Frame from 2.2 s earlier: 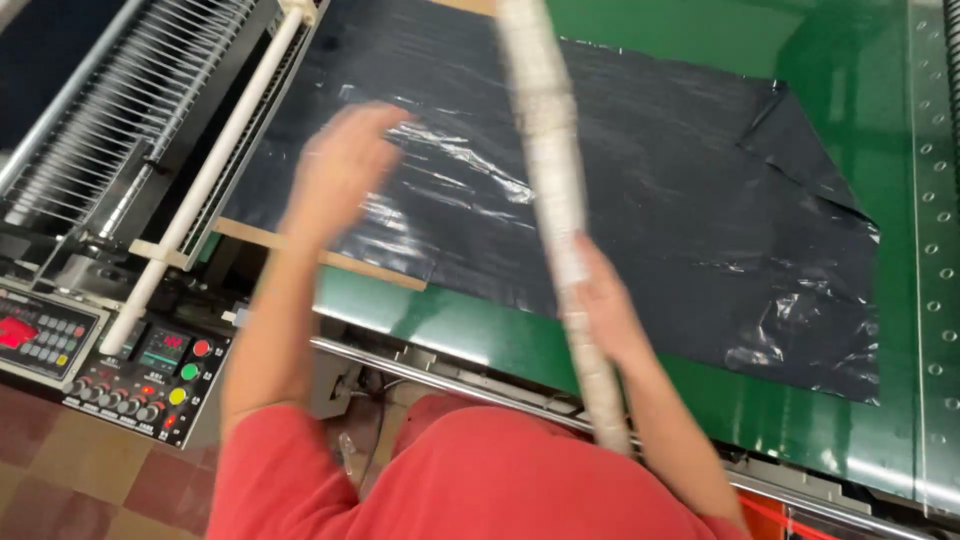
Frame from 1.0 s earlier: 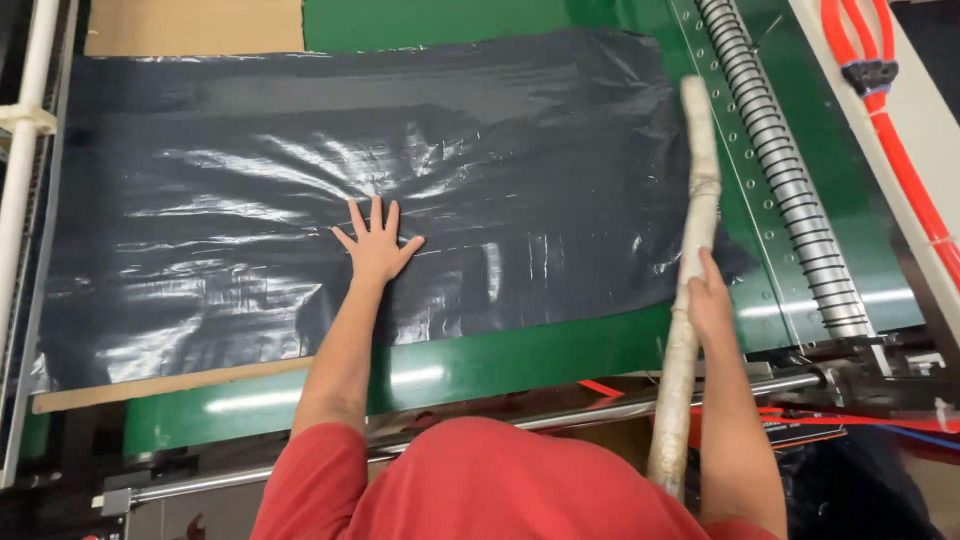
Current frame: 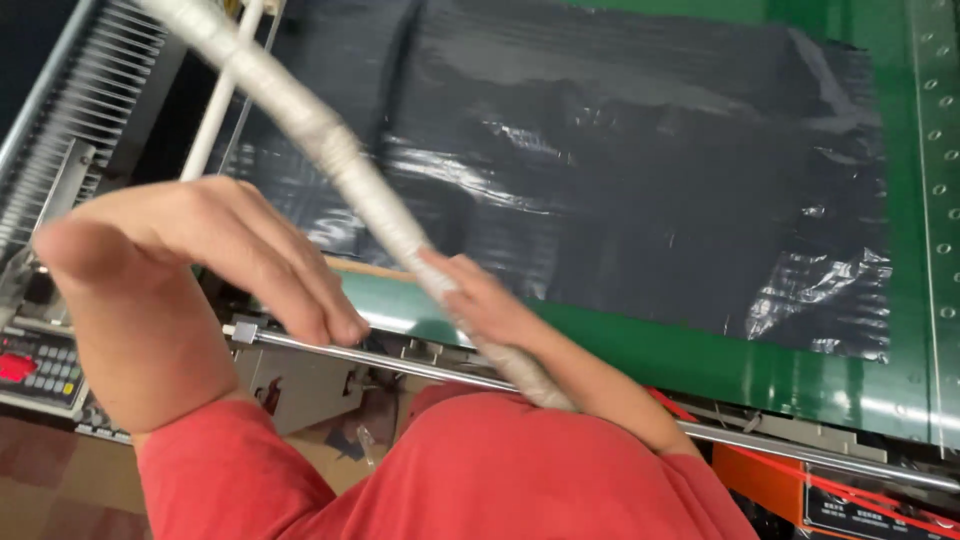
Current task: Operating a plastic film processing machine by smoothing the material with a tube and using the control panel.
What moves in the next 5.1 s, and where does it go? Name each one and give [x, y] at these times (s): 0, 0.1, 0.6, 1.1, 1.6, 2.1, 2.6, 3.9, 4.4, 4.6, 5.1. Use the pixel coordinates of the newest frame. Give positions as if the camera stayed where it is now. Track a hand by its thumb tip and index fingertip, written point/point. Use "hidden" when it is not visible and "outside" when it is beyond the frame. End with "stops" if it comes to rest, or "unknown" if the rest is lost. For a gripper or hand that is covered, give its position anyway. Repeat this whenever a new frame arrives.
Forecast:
long bent white tube: [367, 195] [338, 196] [799, 310] [827, 284] [424, 197] [700, 313] [756, 289] [778, 335] [814, 317] [767, 238] [394, 211]
left hand: [50, 231]/[322, 340] [91, 132]/[320, 238] [515, 155]/[497, 127] [521, 134]/[507, 116] outside/[235, 21] [461, 115]/[447, 106] [568, 192]/[554, 155] [470, 141]/[449, 116] [505, 151]/[481, 123] [488, 130]/[471, 98] [277, 124]/[273, 100]
right hand: [451, 289]/[428, 249] [437, 294]/[408, 254] [798, 310]/[811, 278] [819, 292]/[841, 256] [496, 292]/[476, 252] [702, 306]/[710, 266] [754, 345]/[769, 303] [785, 313]/[799, 278] [811, 316]/[825, 280] [755, 289]/[774, 250] [457, 295]/[429, 253]

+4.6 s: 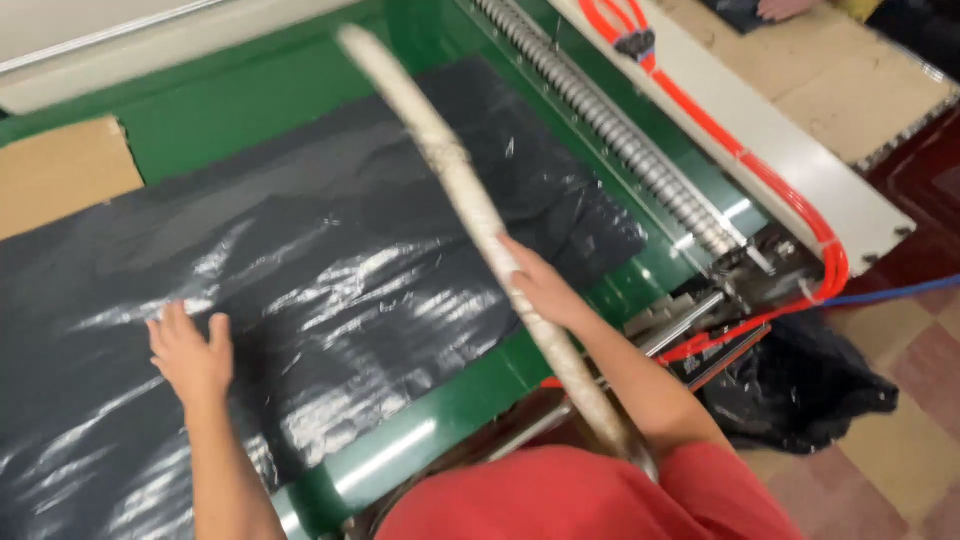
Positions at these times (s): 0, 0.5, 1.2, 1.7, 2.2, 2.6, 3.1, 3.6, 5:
long bent white tube: [489, 237] [145, 495] [580, 268] [424, 248] [110, 474] [539, 295] [527, 253] [102, 517] [412, 293]
left hand: [216, 320]/[177, 305] outside [271, 328]/[228, 317] [187, 348]/[149, 329] outside [217, 344]/[181, 336] [240, 335]/[202, 326] outside [154, 394]/[120, 381]
right hand: [512, 276]/[501, 240] [282, 501]/[222, 492] [578, 259]/[573, 225] [465, 304]/[447, 264] [284, 486]/[230, 468] [523, 269]/[512, 243] [530, 265]/[518, 227] [303, 505]/[244, 494] [453, 335]/[425, 293]

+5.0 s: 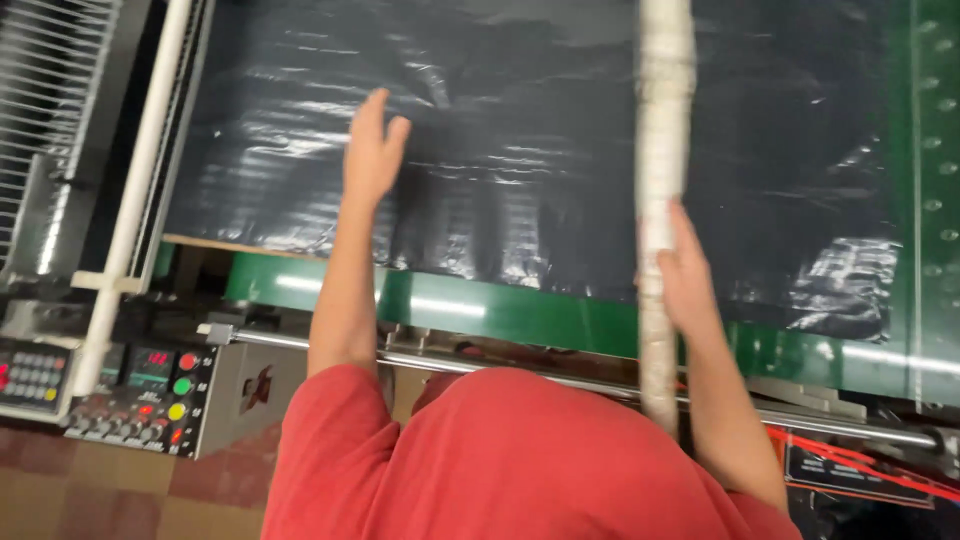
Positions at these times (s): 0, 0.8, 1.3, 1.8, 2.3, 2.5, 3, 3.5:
long bent white tube: [660, 195] [582, 292] [811, 279] [691, 219] [358, 202] [545, 186] [789, 276] [674, 199]
left hand: [398, 122]/[381, 93] [346, 112]/[327, 95] [505, 148]/[484, 112] [472, 129]/[459, 102] [216, 109]/[213, 77] [351, 119]/[341, 98] [484, 152]/[462, 119] [388, 120]/[363, 80]
right hand: [664, 260]/[671, 204] [578, 254]/[576, 226] [784, 317]/[809, 278] [687, 268]/[694, 215] [443, 282]/[408, 239] [566, 244]/[563, 204] [787, 293]/[808, 251] [679, 265]/[685, 216]

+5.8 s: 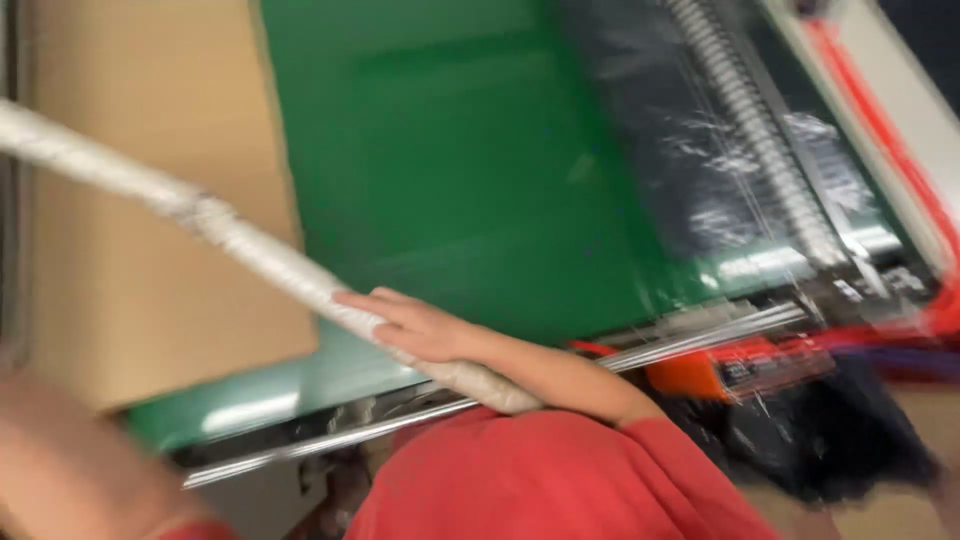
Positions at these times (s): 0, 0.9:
long bent white tube: [262, 255] [668, 249]
left hand: [74, 172]/[52, 133] [426, 230]/[400, 198]
right hand: [371, 330]/[335, 296] [673, 250]/[671, 217]

